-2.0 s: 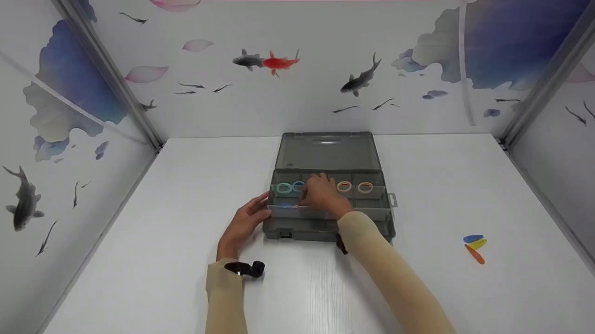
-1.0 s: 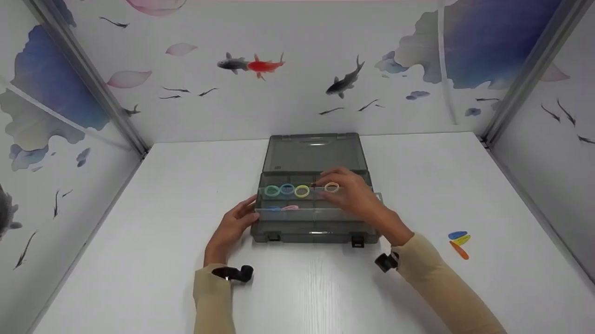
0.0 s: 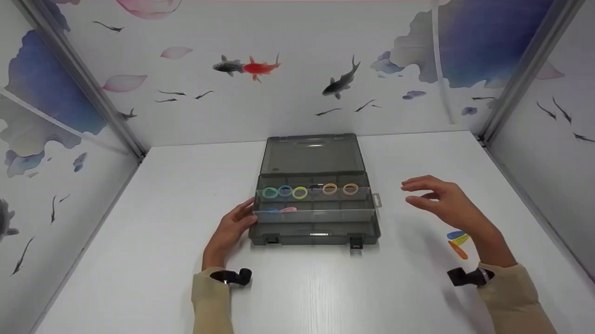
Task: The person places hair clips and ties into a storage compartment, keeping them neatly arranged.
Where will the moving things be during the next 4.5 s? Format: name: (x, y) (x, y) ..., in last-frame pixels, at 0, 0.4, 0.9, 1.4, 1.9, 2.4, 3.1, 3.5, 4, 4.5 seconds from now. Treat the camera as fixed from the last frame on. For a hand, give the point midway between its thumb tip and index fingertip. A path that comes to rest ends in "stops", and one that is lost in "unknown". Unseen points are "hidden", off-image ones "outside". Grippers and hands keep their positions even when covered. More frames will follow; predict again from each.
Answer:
blue hair clip: (456, 235) (456, 235) (456, 235) (456, 235) (452, 231) (449, 227) (449, 226) (447, 223) (442, 205) (425, 197)
right hand: (407, 196) (440, 197) (454, 213) (453, 226) (453, 228) (451, 224) (452, 228) (451, 225) (446, 208) (430, 199)

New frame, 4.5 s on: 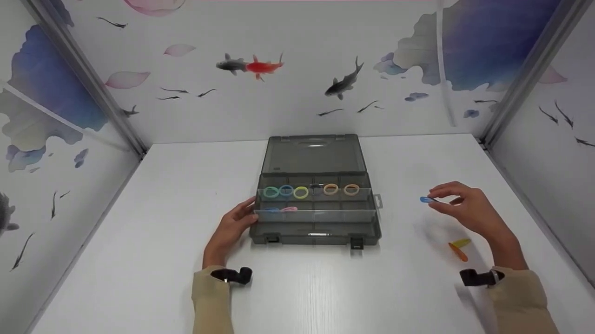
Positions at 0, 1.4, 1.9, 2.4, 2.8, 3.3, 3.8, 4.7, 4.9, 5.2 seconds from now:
blue hair clip: (427, 199) (339, 183) (315, 188) (308, 197) (302, 204) (303, 207) (308, 209) stops
right hand: (431, 201) (345, 186) (321, 190) (311, 195) (309, 205) (310, 206) (310, 201) (342, 207) (357, 209) (386, 211)

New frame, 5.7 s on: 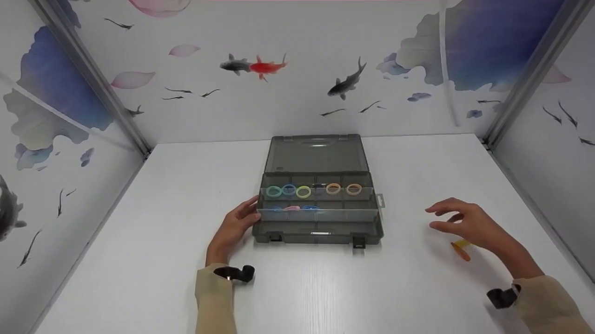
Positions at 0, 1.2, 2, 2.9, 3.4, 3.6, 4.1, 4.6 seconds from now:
yellow hair clip: (461, 243) (462, 241) (456, 238) (432, 205) (399, 185) (385, 183) (352, 187) (330, 193)
right hand: (430, 219) (463, 242) (459, 240) (437, 209) (404, 189) (392, 186) (359, 191) (336, 196)

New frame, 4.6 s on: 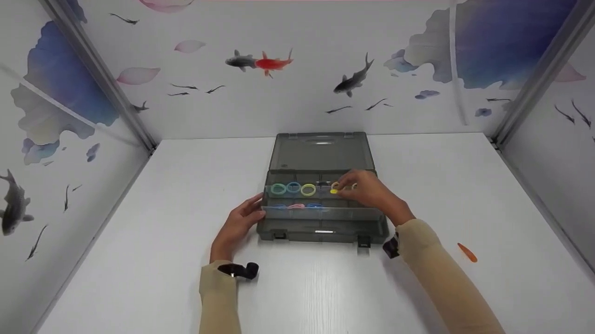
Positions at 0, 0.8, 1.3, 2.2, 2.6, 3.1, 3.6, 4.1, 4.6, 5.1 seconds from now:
yellow hair clip: (335, 191) (332, 201) stops
orange hair clip: (468, 252) (468, 252) (468, 252) (468, 252) (468, 252) (468, 252) (468, 252) (465, 249) (460, 248) (446, 242)
right hand: (341, 195) (337, 203) (337, 201) (378, 210) (412, 218) (450, 231) (469, 252) (469, 253) (467, 253) (453, 245)

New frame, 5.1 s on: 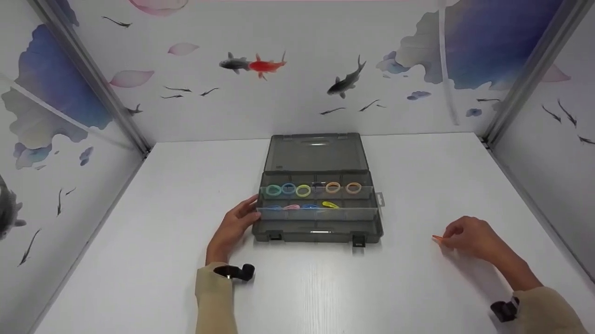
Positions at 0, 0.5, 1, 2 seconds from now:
orange hair clip: (438, 239) (411, 211) (376, 191) (345, 198)
right hand: (446, 243) (418, 216) (383, 197) (352, 200)

